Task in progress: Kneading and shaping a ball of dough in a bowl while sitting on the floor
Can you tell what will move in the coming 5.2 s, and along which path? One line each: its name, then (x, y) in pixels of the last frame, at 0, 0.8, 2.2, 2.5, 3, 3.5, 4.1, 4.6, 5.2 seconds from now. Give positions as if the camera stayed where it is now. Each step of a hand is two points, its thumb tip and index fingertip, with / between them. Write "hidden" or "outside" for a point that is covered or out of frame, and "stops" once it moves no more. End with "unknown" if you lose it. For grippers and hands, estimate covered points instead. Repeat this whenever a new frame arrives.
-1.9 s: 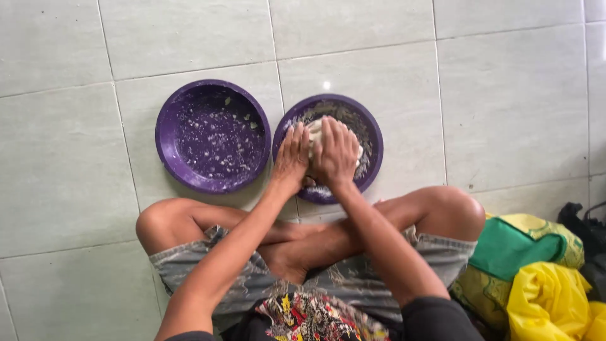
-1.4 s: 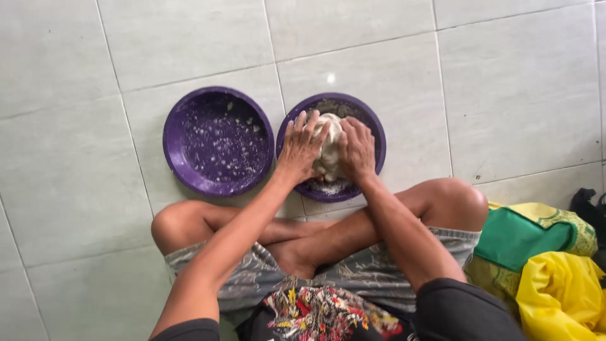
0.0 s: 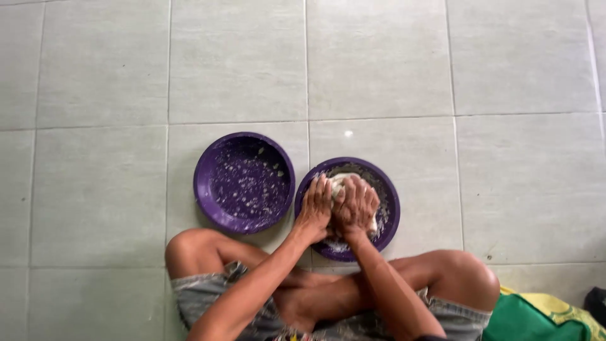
left hand: (321, 230)/(330, 182) (344, 202)/(345, 195) (348, 237)/(346, 188) (342, 228)/(347, 189) (338, 206)/(345, 195) (343, 230)/(337, 187) (344, 237)/(333, 186) (338, 216)/(334, 185) (329, 209)/(326, 192)
right hand: (342, 191)/(345, 180) (356, 211)/(360, 193) (365, 218)/(366, 212) (363, 205)/(369, 200) (353, 188)/(368, 176) (359, 193)/(365, 180) (340, 188)/(356, 172) (348, 229)/(346, 207) (354, 212)/(355, 193)

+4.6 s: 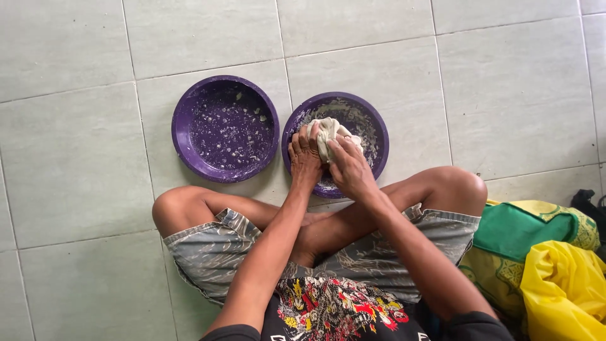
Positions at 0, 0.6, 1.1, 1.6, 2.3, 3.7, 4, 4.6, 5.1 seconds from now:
ball of white dough: (329, 142) (327, 142) (334, 149) (322, 138) (326, 148) (326, 151) (328, 158) (317, 151) (324, 150)
left hand: (322, 159)/(314, 124) (311, 149)/(307, 132) (338, 151)/(323, 121) (318, 148)/(321, 125) (320, 161)/(314, 132) (337, 155)/(324, 140) (319, 177)/(323, 147) (295, 172)/(295, 134) (325, 179)/(316, 124)
right hand: (332, 161)/(328, 141) (337, 150)/(336, 129) (348, 181)/(364, 153) (324, 170)/(338, 154) (331, 142)/(330, 128) (331, 163)/(334, 159) (357, 133)/(359, 118) (303, 138)/(311, 139) (346, 146)/(350, 154)

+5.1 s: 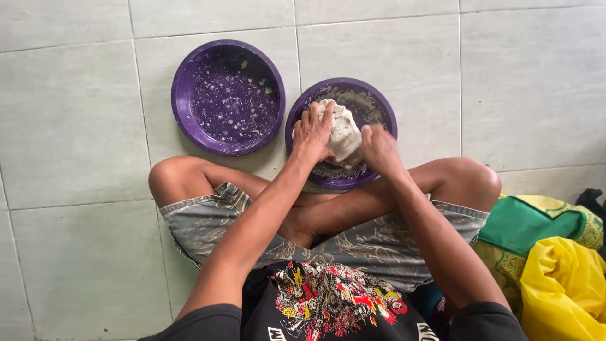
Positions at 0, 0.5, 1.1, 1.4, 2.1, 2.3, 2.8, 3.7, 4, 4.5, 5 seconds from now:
ball of white dough: (334, 132) (326, 128) (322, 126) (325, 134) (330, 138) (332, 140) (334, 137) (321, 140) (338, 139) (343, 144) (352, 145)
left hand: (332, 161)/(329, 103) (332, 129)/(330, 118) (307, 161)/(315, 111) (319, 166)/(323, 107) (323, 155)/(322, 117) (313, 162)/(318, 108) (316, 148)/(322, 123) (311, 160)/(300, 135) (293, 147)/(284, 137) (293, 144)/(290, 139) (289, 146)/(285, 136)
right hand: (359, 128)/(361, 137) (339, 134)/(346, 143) (326, 114)/(325, 105) (327, 115)/(327, 104) (340, 129)/(350, 109) (328, 132)/(331, 110) (328, 117)/(326, 104) (315, 137)/(321, 108) (299, 144)/(302, 132) (333, 160)/(339, 141) (346, 153)/(352, 124)

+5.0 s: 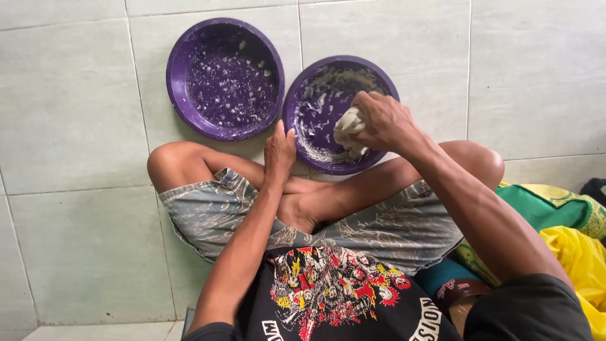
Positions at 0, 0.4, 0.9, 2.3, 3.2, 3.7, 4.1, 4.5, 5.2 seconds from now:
ball of white dough: (355, 131) (361, 111) (333, 105) (331, 111) (327, 118) (334, 109) (331, 109) (332, 118) (329, 122)
left hand: (290, 131)/(286, 121) (290, 131)/(282, 121) (287, 124)/(275, 112) (340, 100)/(342, 82) (247, 95)/(265, 100) (341, 69)/(331, 114) (347, 82)/(336, 105) (351, 156)/(324, 92) (313, 105)/(318, 93)
right hand: (349, 138)/(355, 109) (352, 109)/(372, 89) (330, 121)/(332, 92) (354, 84)/(343, 85) (312, 127)/(322, 134) (348, 130)/(353, 136) (350, 132)/(347, 130) (335, 85)/(332, 79) (328, 99)/(344, 116)

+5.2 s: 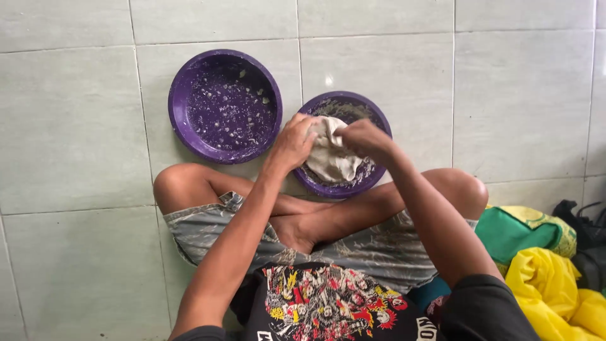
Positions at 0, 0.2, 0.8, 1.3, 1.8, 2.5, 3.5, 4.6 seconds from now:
ball of white dough: (331, 150) (330, 148) (342, 146) (342, 147) (334, 171) (325, 159) (328, 149) (329, 146)
left hand: (317, 134)/(321, 123) (288, 145)/(290, 145) (339, 161)/(328, 173) (315, 154)/(318, 154) (293, 155)/(287, 156) (287, 150)/(279, 149) (325, 157)/(317, 126) (334, 137)/(325, 113)
right hand: (331, 130)/(346, 145) (316, 158)/(326, 165) (347, 142)/(339, 147) (320, 126)/(336, 112) (331, 179)/(336, 179) (305, 151)/(314, 141) (325, 157)/(326, 159) (357, 113)/(345, 111)

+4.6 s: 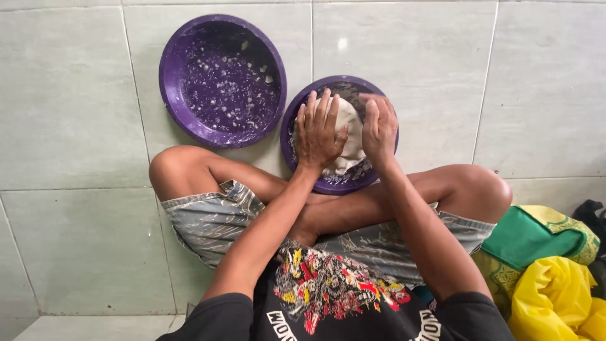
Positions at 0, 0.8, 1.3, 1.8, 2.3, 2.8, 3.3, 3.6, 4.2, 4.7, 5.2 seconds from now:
ball of white dough: (339, 134) (331, 133) (327, 120) (330, 137) (329, 116) (338, 117) (340, 118) (341, 128) (334, 133) (341, 138) (335, 131)
left hand: (346, 125)/(337, 96) (314, 127)/(320, 101) (329, 150)/(326, 100) (323, 163)/(329, 100) (314, 162)/(292, 104) (338, 167)/(324, 107) (334, 150)/(328, 99) (333, 136)/(324, 106) (310, 130)/(314, 105) (352, 167)/(343, 100) (363, 140)/(365, 103)
right hand: (374, 100)/(360, 95) (322, 158)/(328, 117) (347, 102)/(338, 99) (340, 121)/(341, 98) (316, 91)/(333, 70) (333, 94)/(349, 83) (338, 104)/(336, 101) (331, 149)/(334, 131) (328, 112)/(332, 97) (375, 118)/(372, 114) (381, 105)/(368, 122)

